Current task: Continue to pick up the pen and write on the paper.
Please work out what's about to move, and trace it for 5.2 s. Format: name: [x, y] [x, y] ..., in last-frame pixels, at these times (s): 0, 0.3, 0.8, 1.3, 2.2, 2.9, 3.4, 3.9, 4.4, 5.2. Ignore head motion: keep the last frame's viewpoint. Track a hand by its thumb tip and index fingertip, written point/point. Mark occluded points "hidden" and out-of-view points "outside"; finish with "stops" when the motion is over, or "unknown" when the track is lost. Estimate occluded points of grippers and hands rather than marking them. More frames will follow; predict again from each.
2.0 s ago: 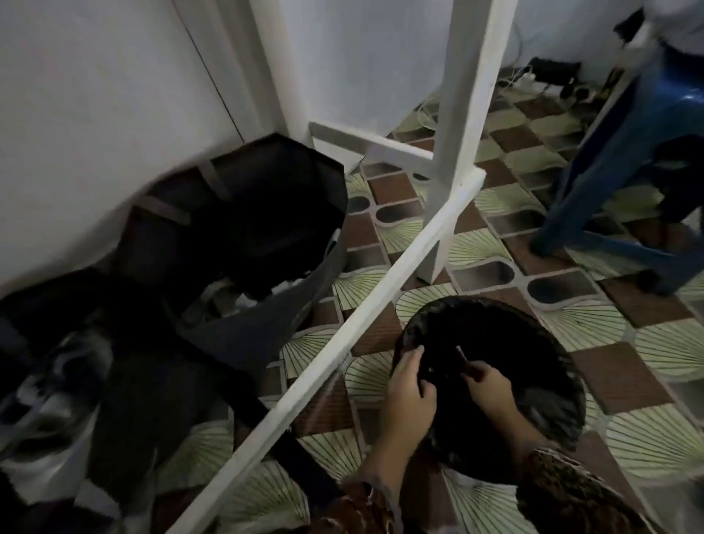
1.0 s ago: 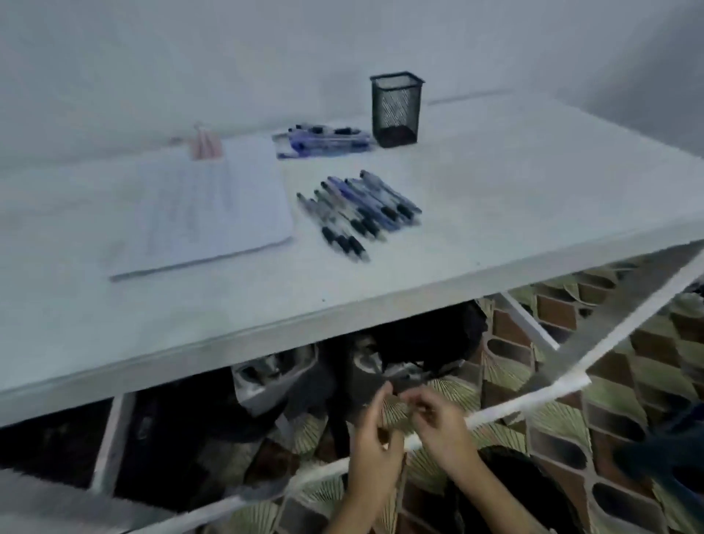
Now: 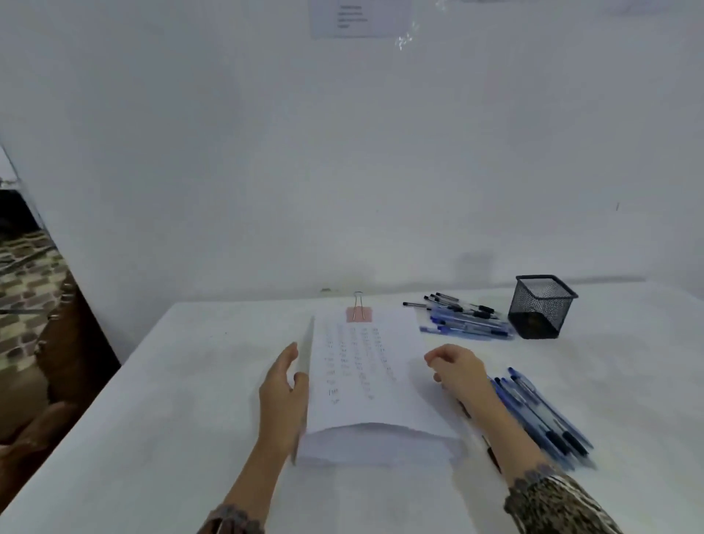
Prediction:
blue retractable pen: [453, 334] [453, 334] [444, 335] [440, 310] [436, 367] [438, 368] [414, 373] [416, 372] [420, 374] [416, 370]
left hand: [297, 374]/[294, 341] [302, 348]/[302, 332] [317, 377]/[316, 356] [315, 379]/[316, 357] stops
right hand: [434, 358]/[424, 359] [440, 339]/[431, 331] [448, 329]/[444, 331] [452, 279]/[438, 286] [450, 330]/[433, 325] [399, 384]/[425, 377] [392, 396]/[409, 388] [396, 395]/[411, 389] stops

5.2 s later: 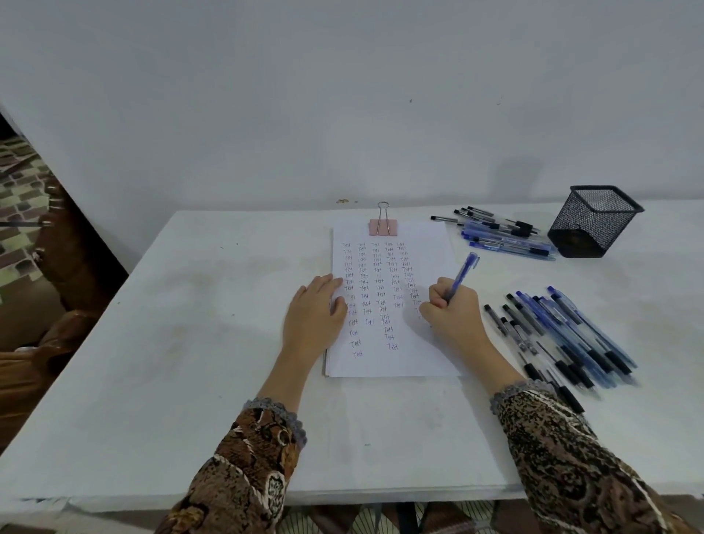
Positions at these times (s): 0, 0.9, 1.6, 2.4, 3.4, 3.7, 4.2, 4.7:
blue retractable pen: [454, 286] [491, 294] [658, 530] outside hidden hidden hidden hidden
left hand: [337, 295]/[338, 274] [335, 317]/[338, 298] [447, 497]/[451, 453] outside outside outside outside [390, 395]/[392, 358]
right hand: [432, 311]/[449, 306] [469, 274]/[469, 299] [612, 464]/[569, 454] outside outside outside outside [493, 365]/[496, 371]

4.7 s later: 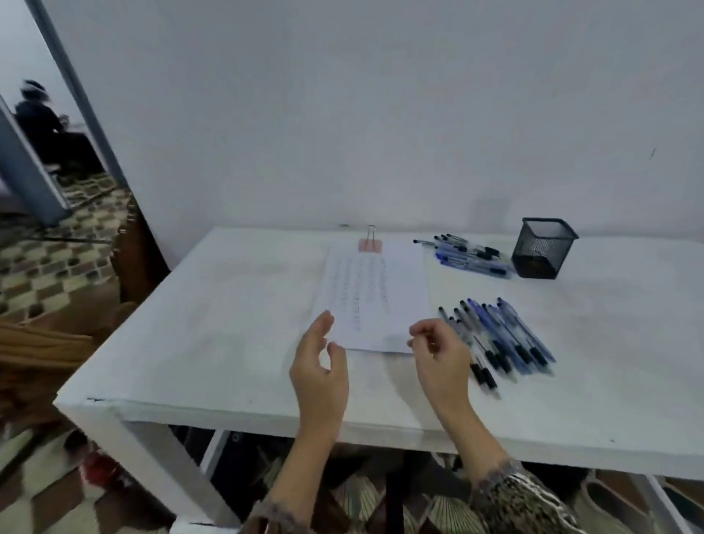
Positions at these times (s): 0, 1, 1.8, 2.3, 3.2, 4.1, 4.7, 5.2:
light blue stick pen: hidden [470, 258] [398, 288] [408, 252] [391, 282] [370, 289] [418, 294] [412, 294]
translucent blue pen cap: hidden hidden [363, 288] [347, 287] [347, 292] [334, 284] [448, 277] [437, 273]
left hand: [333, 343]/[332, 312] [323, 297]/[326, 280] [367, 289]/[373, 282] [343, 291]/[352, 286] [342, 295]/[352, 288] [341, 280]/[341, 264] [327, 297]/[322, 279] [327, 298]/[323, 281]
right hand: [419, 337]/[409, 332] [469, 252]/[468, 247] [369, 289]/[371, 298] [420, 232]/[401, 243] [408, 270]/[397, 277] [389, 288]/[384, 288] [393, 306]/[412, 300] [390, 307]/[407, 301]

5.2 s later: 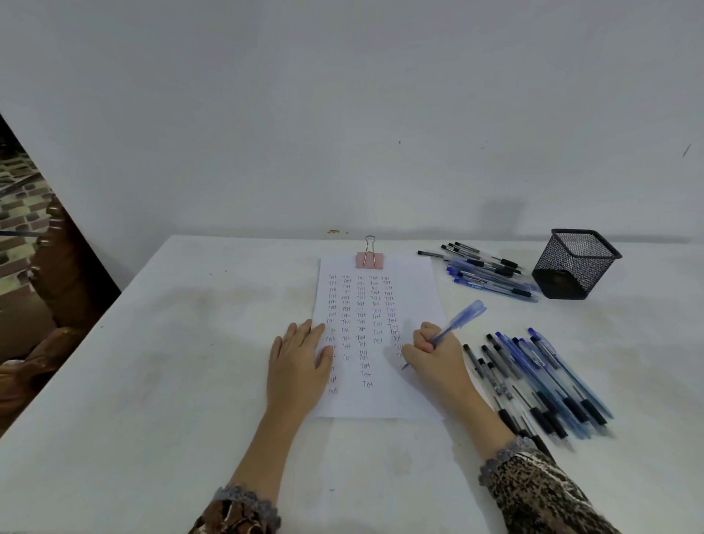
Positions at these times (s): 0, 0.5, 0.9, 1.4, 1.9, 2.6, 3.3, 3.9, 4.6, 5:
light blue stick pen: [438, 339] [444, 339] [445, 338] [455, 326] [400, 350] [414, 312] [403, 334] [396, 339] [420, 337] [514, 380]
translucent blue pen cap: [471, 313] [478, 313] [480, 312] [461, 286] [359, 353] [353, 345] [353, 350] [354, 353] [382, 317] [482, 352]
left hand: [324, 341]/[318, 316] [324, 342]/[319, 317] [324, 342]/[318, 317] [323, 342]/[320, 318] [364, 360]/[364, 336] [353, 349]/[362, 355] [352, 352]/[358, 351] [354, 358]/[361, 363] [352, 345]/[340, 314] [333, 349]/[318, 325]
right hand: [408, 353]/[435, 352] [412, 351]/[438, 352] [415, 352]/[439, 353] [471, 291]/[445, 315] [370, 346]/[382, 358] [456, 275]/[421, 291] [410, 315]/[400, 336] [360, 346]/[357, 360] [428, 337]/[418, 332] [517, 370]/[526, 374]

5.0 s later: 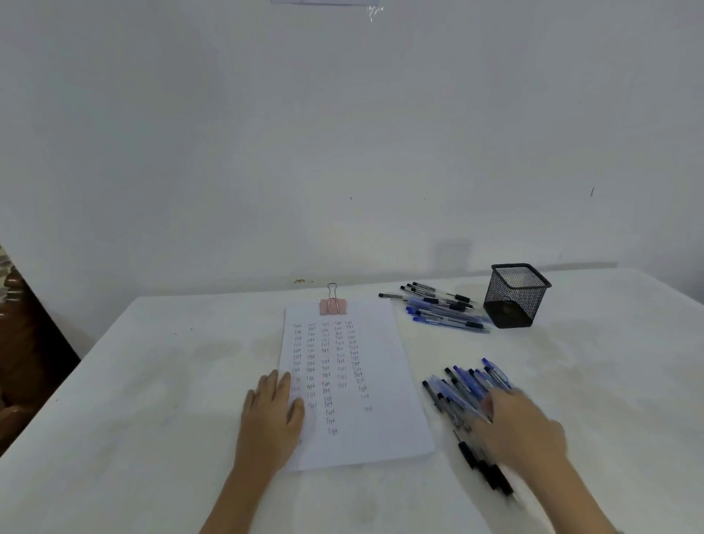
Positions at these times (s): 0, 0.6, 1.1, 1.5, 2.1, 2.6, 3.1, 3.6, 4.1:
blue retractable pen: hidden hidden hidden [440, 316] [443, 296] [412, 356] [402, 371] [403, 385] [405, 386]
left hand: [296, 399]/[284, 376] [293, 400]/[285, 367] [293, 400]/[286, 366] [291, 399]/[285, 365] [284, 373]/[280, 352] [281, 374]/[280, 351] stops
right hand: [470, 401]/[479, 404] [431, 320]/[435, 318] [438, 322]/[434, 315] [439, 325]/[433, 316] [435, 286]/[428, 293] [462, 318]/[428, 323] [376, 375]/[386, 372] [376, 401]/[398, 397] [378, 400]/[401, 397]

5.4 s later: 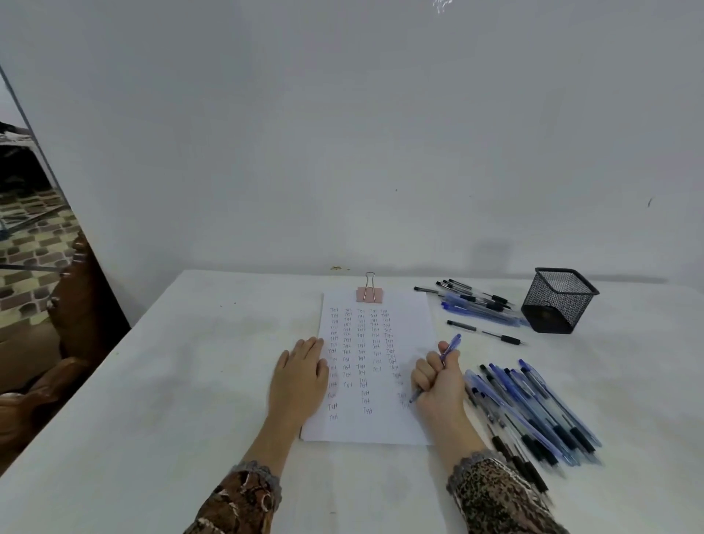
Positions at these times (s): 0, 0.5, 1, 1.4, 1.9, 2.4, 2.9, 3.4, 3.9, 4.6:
blue retractable pen: [437, 368] [516, 381] hidden hidden hidden hidden hidden hidden hidden hidden
clear pen with black grip: [486, 333] [486, 333] [478, 330] [479, 297] [429, 361] [438, 368] [445, 370] [459, 380] [442, 377] [441, 378]
right hand: [455, 347]/[439, 349] [507, 373]/[509, 366] [482, 309]/[478, 312] [458, 270]/[456, 287] [469, 338]/[449, 339] [461, 324]/[439, 316] [428, 357]/[428, 357] [417, 399]/[447, 397] [412, 401]/[433, 403] [415, 394]/[435, 395]

